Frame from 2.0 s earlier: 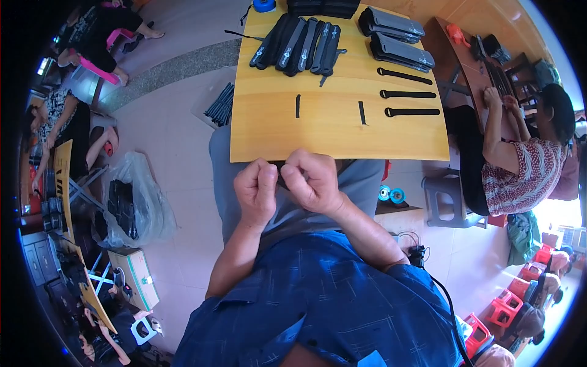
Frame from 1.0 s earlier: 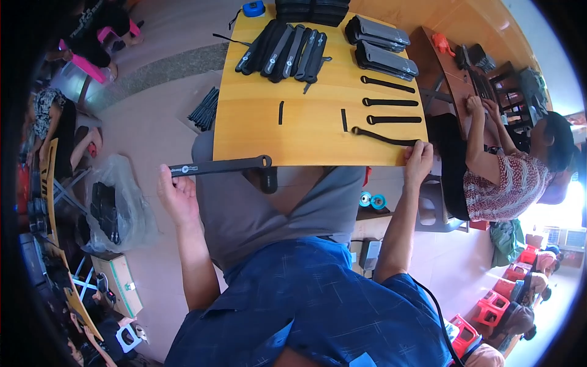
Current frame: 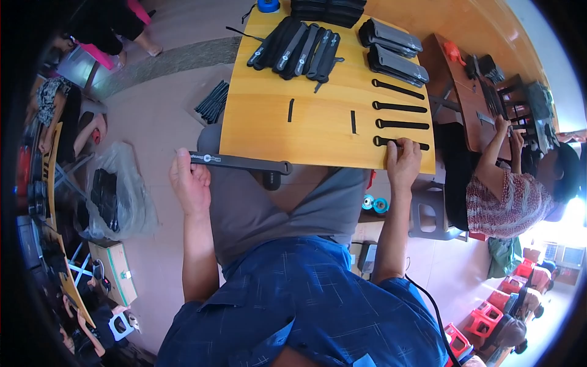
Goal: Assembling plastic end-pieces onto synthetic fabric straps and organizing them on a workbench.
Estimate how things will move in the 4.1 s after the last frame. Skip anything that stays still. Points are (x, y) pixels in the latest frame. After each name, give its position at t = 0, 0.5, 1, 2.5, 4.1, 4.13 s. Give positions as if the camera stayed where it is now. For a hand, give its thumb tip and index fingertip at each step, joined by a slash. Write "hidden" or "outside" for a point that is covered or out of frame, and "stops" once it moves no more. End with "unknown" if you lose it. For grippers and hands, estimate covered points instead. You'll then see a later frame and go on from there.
gray and black logo strap: (239, 162) (271, 159) (259, 152) (265, 155) (257, 154) (257, 155)
left hand: (177, 149)/(189, 166) (221, 139)/(230, 156) (228, 146)/(233, 156) (249, 160)/(244, 156) (244, 157)/(244, 150) (243, 158)/(244, 150)
right hand: (392, 143)/(400, 142) (317, 152)/(325, 140) (263, 153)/(262, 146) (264, 158)/(261, 148) (259, 159)/(255, 148) (259, 159)/(255, 148)

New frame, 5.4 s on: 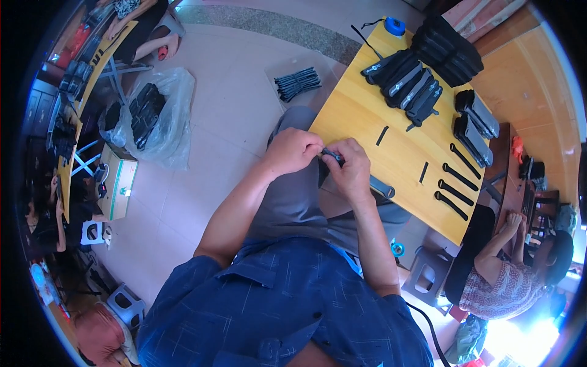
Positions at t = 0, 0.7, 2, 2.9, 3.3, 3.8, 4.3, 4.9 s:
gray and black logo strap: (338, 160) (336, 160) (327, 182) (334, 211) (336, 212) (347, 213) (350, 174) (333, 106)
gray and black logo strap: hidden hidden hidden hidden hidden hidden (381, 167) (462, 219)
left hand: (318, 146)/(320, 147) (318, 150)/(322, 150) (330, 165)/(317, 171) (331, 172)/(316, 178) (330, 179)/(312, 184) (330, 164)/(321, 181) (321, 152)/(312, 173) (279, 74)/(282, 92)
right hand: (325, 158)/(331, 151) (327, 157)/(330, 154) (332, 167)/(336, 164) (331, 183)/(341, 180) (332, 190)/(343, 191) (340, 174)/(346, 184) (401, 169)/(396, 175) (490, 235)/(484, 238)

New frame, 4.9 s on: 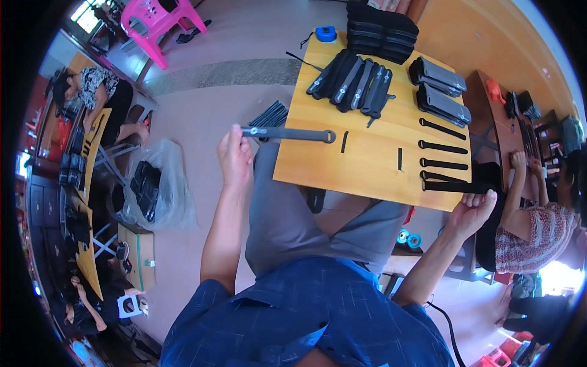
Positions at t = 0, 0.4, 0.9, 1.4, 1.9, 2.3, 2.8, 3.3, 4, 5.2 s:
gray and black logo strap: (289, 134) (315, 113) (315, 116) (315, 116) (306, 108) (313, 106) (295, 103) (310, 106) (321, 110) (321, 110)
gray and black logo strap: (456, 187) (458, 208) (445, 199) (452, 205) (449, 205) (459, 216) (462, 226) (461, 231) (453, 227) (378, 221)
left hand: (232, 125)/(240, 140) (276, 101)/(279, 116) (283, 108)/(282, 120) (279, 109)/(275, 120) (275, 97)/(278, 104) (311, 120)/(296, 120) (340, 108)/(325, 105) (350, 110)/(346, 108) (380, 141)/(381, 132) (340, 221)/(346, 215)
right hand: (492, 191)/(486, 197) (486, 205)/(481, 212) (480, 199)/(474, 208) (480, 204)/(473, 214) (471, 204)/(466, 211) (479, 217)/(474, 224) (482, 227)/(475, 234) (482, 232)/(478, 237) (476, 228)/(470, 232) (415, 220)/(413, 227)

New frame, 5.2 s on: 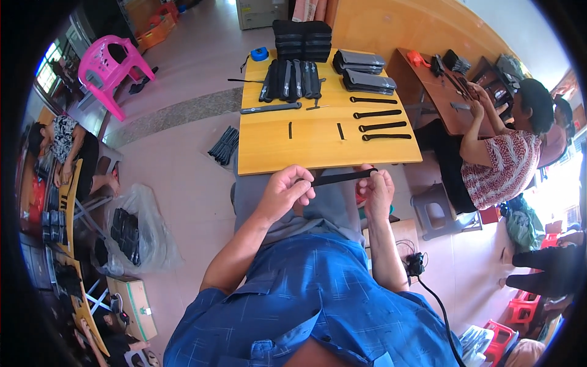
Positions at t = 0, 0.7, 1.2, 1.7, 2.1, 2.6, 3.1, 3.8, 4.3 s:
gray and black logo strap: (341, 177) (328, 160) (314, 120) stops
left hand: (307, 183)/(312, 177) (300, 165)/(304, 164) (282, 129)/(282, 133) (283, 128)/(279, 133) stops
right hand: (374, 171)/(374, 177) (370, 158)/(373, 159) (351, 123)/(352, 125) stops

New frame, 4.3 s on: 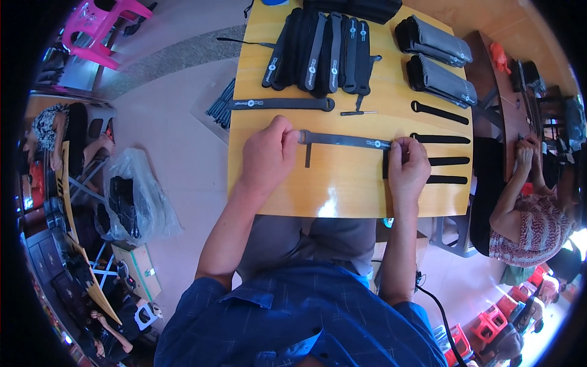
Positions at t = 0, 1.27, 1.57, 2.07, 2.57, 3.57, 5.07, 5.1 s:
gray and black logo strap: (439, 180) (439, 180) (439, 180) (439, 180) (439, 180) (440, 175) (364, 212) (364, 213)
right hand: (397, 144)/(400, 142) (348, 162)/(380, 131) (350, 158)/(382, 129) unknown

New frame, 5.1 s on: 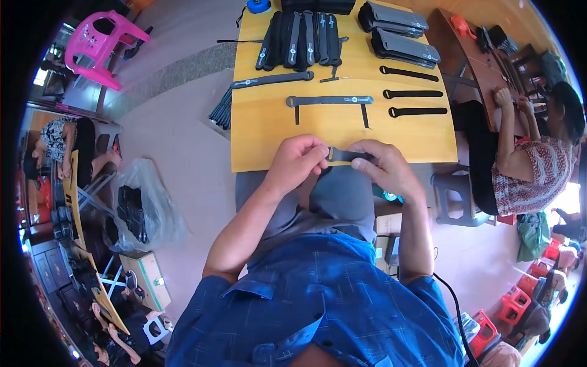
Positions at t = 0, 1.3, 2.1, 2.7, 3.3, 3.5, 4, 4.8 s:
gray and black logo strap: (353, 156) (340, 164) (332, 158) (312, 172) (331, 144) (335, 128) (333, 107) (329, 105)
left hand: (323, 147)/(326, 153) (276, 150)/(279, 157) (248, 194)/(249, 188) (305, 173)/(299, 173) (287, 138)/(288, 145) (290, 131)/(291, 137) (290, 114)/(289, 119) (289, 111)/(286, 117)
right hand: (355, 161)/(355, 156) (345, 162)/(338, 167) (336, 158)/(328, 161) (318, 174)/(319, 180) (374, 147)/(369, 150) (379, 127)/(371, 127) (376, 104)/(374, 106) (378, 105)/(375, 106)

